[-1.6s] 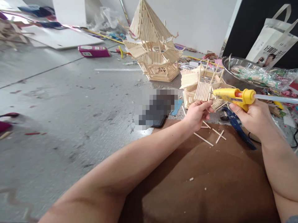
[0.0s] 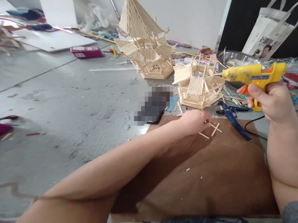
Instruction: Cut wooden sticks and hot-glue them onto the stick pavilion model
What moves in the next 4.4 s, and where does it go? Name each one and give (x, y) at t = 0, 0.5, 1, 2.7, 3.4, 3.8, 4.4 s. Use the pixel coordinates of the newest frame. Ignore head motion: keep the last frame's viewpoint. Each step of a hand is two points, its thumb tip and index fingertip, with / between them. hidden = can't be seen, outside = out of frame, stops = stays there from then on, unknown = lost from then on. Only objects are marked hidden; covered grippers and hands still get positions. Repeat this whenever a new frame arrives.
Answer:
yellow hot glue gun: (255, 75) (268, 74) (263, 76) hidden (260, 105) stops
blue cutting pliers: (231, 116) (231, 116) (231, 116) (231, 116) (233, 112) (248, 102) (235, 97)
thin wooden stick: (216, 129) (218, 128) (207, 109) (211, 110) (211, 109) (211, 108) (210, 106)
left hand: (209, 126)/(208, 128) (217, 128)/(214, 131) (210, 110)/(210, 110) (210, 116)/(210, 118) (210, 114)/(208, 119) (211, 113)/(211, 118) (213, 110)/(212, 115)
right hand: (247, 86)/(244, 92) (254, 85)/(250, 92) (253, 87)/(249, 92) unknown

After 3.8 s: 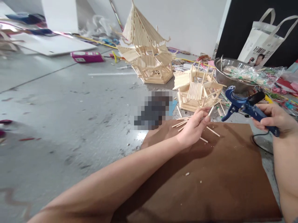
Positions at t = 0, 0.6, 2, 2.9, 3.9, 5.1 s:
blue cutting pliers: (244, 107) (232, 102) (239, 104) (215, 115) stops
thin wooden stick: (210, 112) (209, 110) (204, 108) (207, 114) (208, 115) (209, 117)
left hand: (210, 117)/(210, 122) (212, 114)/(210, 119) (206, 113)/(205, 120) (208, 117)/(207, 123) (209, 118)/(206, 125) (211, 122)/(207, 129)
right hand: (257, 122)/(251, 117) (240, 113)/(236, 114) (230, 116)/(227, 105) (216, 128)/(215, 113) (215, 127)/(216, 119) (217, 124)/(218, 119)

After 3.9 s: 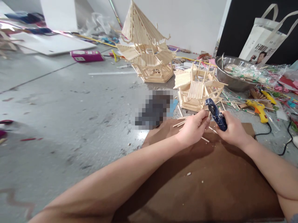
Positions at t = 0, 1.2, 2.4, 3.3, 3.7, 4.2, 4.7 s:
blue cutting pliers: (217, 115) (218, 116) (218, 115) (219, 113) (218, 114) (228, 107) (224, 110)
thin wooden stick: (209, 115) (210, 117) (211, 116) (209, 111) (209, 113) (209, 110) (190, 93)
left hand: (210, 118)/(207, 125) (212, 121)/(208, 129) (214, 121)/(209, 128) (210, 117)/(207, 125) (212, 115)/(212, 122) (211, 113)/(212, 117) (194, 94)/(190, 103)
right hand: (216, 127)/(217, 118) (218, 124)/(219, 118) (219, 123)/(220, 119) (223, 120)/(224, 109) (221, 121)/(222, 115) (225, 117)/(224, 111) (224, 119)/(222, 108)

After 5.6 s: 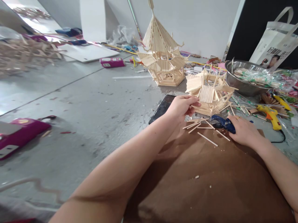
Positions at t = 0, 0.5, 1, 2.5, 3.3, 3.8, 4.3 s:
blue cutting pliers: (224, 123) (223, 124) (222, 125) (223, 125) (224, 126) (229, 131) (229, 131)
thin wooden stick: (199, 96) (200, 94) (200, 94) (200, 93) (200, 93) (199, 93) (214, 105)
left hand: (198, 99)/(198, 101) (199, 97)/(198, 101) (201, 95)/(198, 100) (201, 94)/(197, 99) (200, 97)/(197, 99) (199, 97)/(197, 102) (210, 110)/(209, 111)
right hand: (229, 130)/(227, 119) (228, 131)/(226, 120) (228, 131)/(226, 120) (223, 132)/(226, 120) (220, 133)/(224, 121) unknown

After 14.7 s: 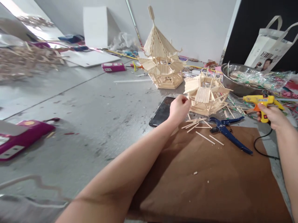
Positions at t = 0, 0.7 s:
yellow hot glue gun: (261, 102) (263, 113)
right hand: (256, 105)/(257, 108) (264, 111)/(270, 116)

